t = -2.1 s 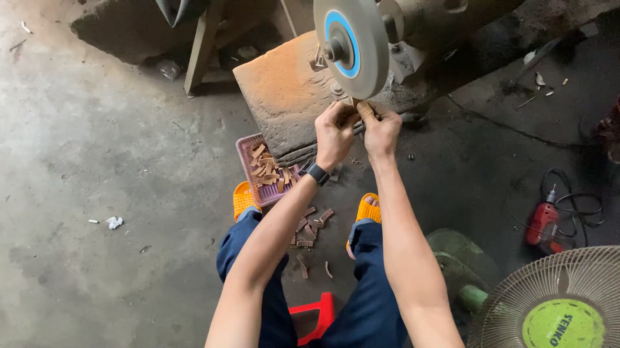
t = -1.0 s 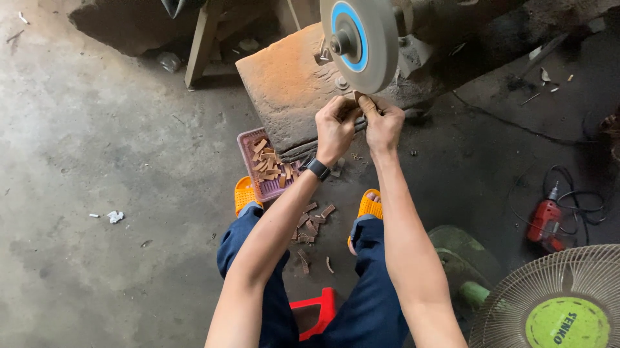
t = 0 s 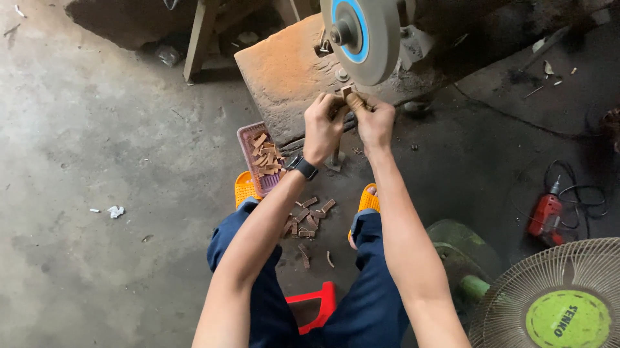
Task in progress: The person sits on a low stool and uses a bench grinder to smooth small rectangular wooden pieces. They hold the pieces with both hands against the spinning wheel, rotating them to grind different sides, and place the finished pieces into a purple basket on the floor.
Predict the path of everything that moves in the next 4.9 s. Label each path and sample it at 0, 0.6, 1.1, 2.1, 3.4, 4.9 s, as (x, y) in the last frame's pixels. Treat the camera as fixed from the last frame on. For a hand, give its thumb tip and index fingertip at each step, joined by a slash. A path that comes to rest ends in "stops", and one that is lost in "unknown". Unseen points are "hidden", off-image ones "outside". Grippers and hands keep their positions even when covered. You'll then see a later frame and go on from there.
small rectangular wooden piece: (347, 92) (359, 92) (373, 87) (369, 90) (356, 91) (340, 86)
handful of wooden pieces: (333, 110) (327, 108) (345, 96) (343, 100) (338, 98) (314, 104)
left hand: (347, 107)/(344, 105) (347, 100)/(342, 97) (366, 85)/(365, 91) (359, 92)/(354, 92) (357, 95)/(351, 94) (328, 95)/(328, 94)
right hand: (342, 88)/(343, 96) (362, 93)/(364, 96) (382, 76)/(380, 83) (376, 92)/(371, 91) (362, 96)/(356, 86) (346, 85)/(346, 95)

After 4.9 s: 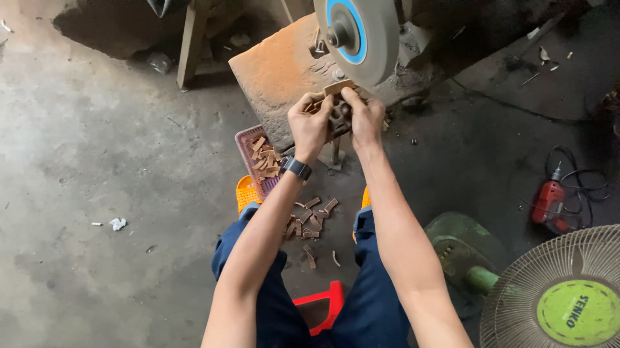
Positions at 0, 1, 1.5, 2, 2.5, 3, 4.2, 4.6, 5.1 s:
small rectangular wooden piece: (339, 87) (357, 89) (352, 92) (351, 94) (353, 109) hidden hidden hidden hidden
handful of wooden pieces: (313, 106) (335, 100) (331, 105) (328, 110) (325, 123) hidden (350, 113) (346, 111) (344, 111)
left hand: (327, 97)/(327, 96) (350, 92)/(343, 94) (349, 99)/(341, 98) (346, 103)/(339, 103) (349, 118)/(341, 115) (334, 126)/(334, 138) (372, 106)/(369, 102) (361, 99)/(359, 102) (359, 103)/(356, 104)
right hand: (345, 86)/(345, 96) (369, 93)/(364, 93) (356, 97)/(351, 89) (356, 103)/(353, 93) (359, 100)/(362, 107) (335, 159)/(335, 152) (370, 95)/(372, 100) (363, 87)/(366, 91) (353, 85)/(356, 89)

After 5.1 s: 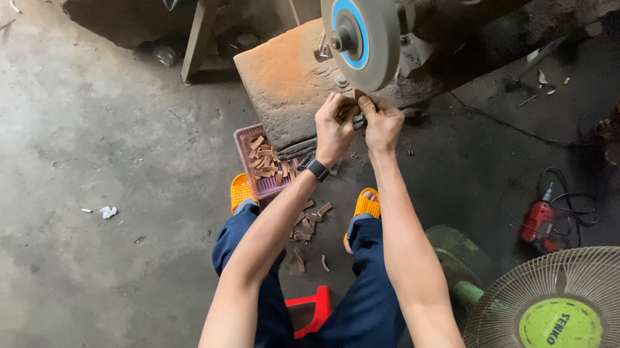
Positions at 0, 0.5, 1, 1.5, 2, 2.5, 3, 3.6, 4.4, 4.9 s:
small rectangular wooden piece: (357, 96) (359, 96) (359, 96) (360, 96) (358, 95) (358, 94) (346, 107) (351, 93) (338, 91) (360, 96)
handful of wooden pieces: (343, 114) (345, 114) (348, 113) (345, 113) (344, 112) (344, 110) (336, 109) (328, 107) (315, 108) (338, 104)
left hand: (358, 107)/(355, 108) (362, 106)/(357, 109) (363, 105)/(359, 108) (364, 105)/(359, 106) (361, 104)/(357, 106) (361, 103)/(359, 105) (344, 121)/(339, 119) (346, 98)/(345, 96) (329, 101)/(327, 96) (356, 97)/(350, 97)
right hand: (354, 89)/(356, 93) (355, 90)/(359, 93) (359, 91)/(363, 94) (359, 91)/(362, 93) (361, 89)/(362, 94) (361, 89)/(364, 93) (336, 109)/(342, 110) (360, 86)/(366, 94) (342, 86)/(343, 92) (372, 98)/(368, 89)

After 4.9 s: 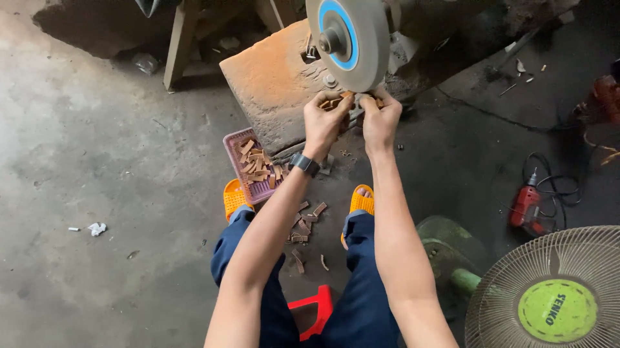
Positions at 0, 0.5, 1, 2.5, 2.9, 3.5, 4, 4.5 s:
small rectangular wooden piece: (351, 95) (343, 95) (338, 95) (356, 93) (332, 91) (352, 95) (349, 96) (342, 99)
handful of wooden pieces: (329, 103) (322, 106) (314, 109) (329, 100) (308, 109) (329, 106) (328, 105) (320, 114)
left hand: (347, 96)/(341, 96) (338, 99)/(331, 99) (333, 104)/(324, 104) (351, 92)/(349, 94) (321, 99)/(320, 101) (348, 96)/(340, 99) (344, 96)/(336, 98) (337, 107)/(329, 107)
right hand: (363, 97)/(358, 88) (354, 99)/(349, 91) (343, 107)/(340, 93) (368, 90)/(365, 92) (340, 92)/(340, 95) (364, 97)/(357, 96) (357, 99)/(352, 95) (347, 110)/(345, 103)

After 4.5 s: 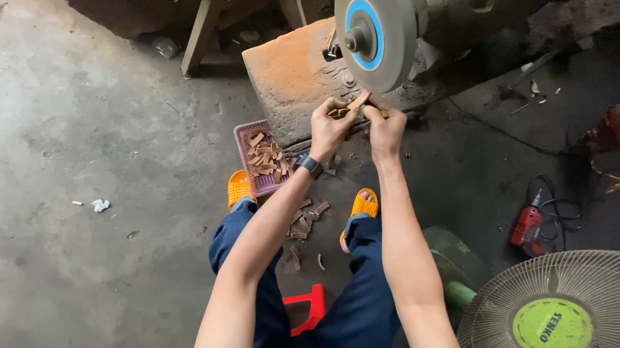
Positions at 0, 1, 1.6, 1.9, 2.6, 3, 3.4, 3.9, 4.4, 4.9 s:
small rectangular wooden piece: (360, 99) (357, 102) (373, 152) (402, 136) (401, 115) (393, 113) (391, 112) (394, 113) (395, 113) (387, 112)
small rectangular wooden piece: hidden hidden hidden (376, 129) (376, 99) (368, 96) (367, 96) (369, 96) (370, 97) (363, 95)
handful of wooden pieces: (337, 112) (331, 117) (342, 172) (350, 159) (358, 115) (352, 113) (349, 112) (352, 112) (354, 111) (346, 110)
left hand: (355, 106)/(347, 106) (345, 111)/(339, 111) (353, 136)/(356, 158) (372, 132)/(369, 146) (380, 113)/(373, 111) (373, 109)/(366, 110) (370, 106)/(363, 108) (374, 107)/(367, 109) (377, 106)/(370, 108) (367, 107)/(360, 108)
right hand: (365, 110)/(364, 103) (361, 108)/(361, 105) (347, 157)/(350, 152) (379, 124)/(376, 127) (377, 95)/(377, 104) (373, 94)/(375, 105) (369, 92)/(369, 101) (372, 92)/(372, 101) (373, 92)/(374, 97) (367, 93)/(368, 104)

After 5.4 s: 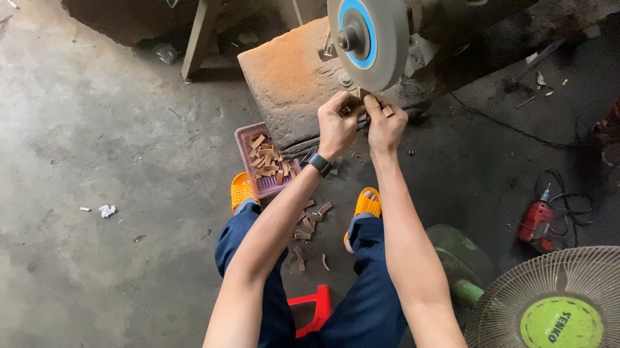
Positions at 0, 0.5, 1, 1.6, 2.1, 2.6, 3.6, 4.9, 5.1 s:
small rectangular wooden piece: (387, 111) (391, 111) (384, 110) (389, 115) (396, 105) (382, 105) (387, 109) (378, 114) (374, 118)
small rectangular wooden piece: (362, 94) (366, 95) (360, 94) (361, 103) (365, 91) (351, 90) (358, 96) (350, 98) (350, 108)
handful of wooden pieces: (346, 109) (349, 109) (342, 110) (332, 116) (338, 102) (327, 104) (333, 107) (327, 110) (323, 122)
left hand: (366, 105)/(360, 107) (369, 105)/(363, 105) (364, 105)/(357, 106) (354, 109)/(334, 89) (359, 91)/(359, 92) (348, 95)/(345, 95) (355, 101)/(347, 101) (348, 109)/(338, 104) (349, 124)/(333, 107)
right hand: (365, 89)/(365, 97) (369, 90)/(369, 96) (360, 85)/(363, 100) (364, 106)/(371, 118) (373, 88)/(378, 100) (360, 83)/(366, 94) (367, 102)/(369, 108) (351, 107)/(354, 112) (349, 115)/(351, 118)

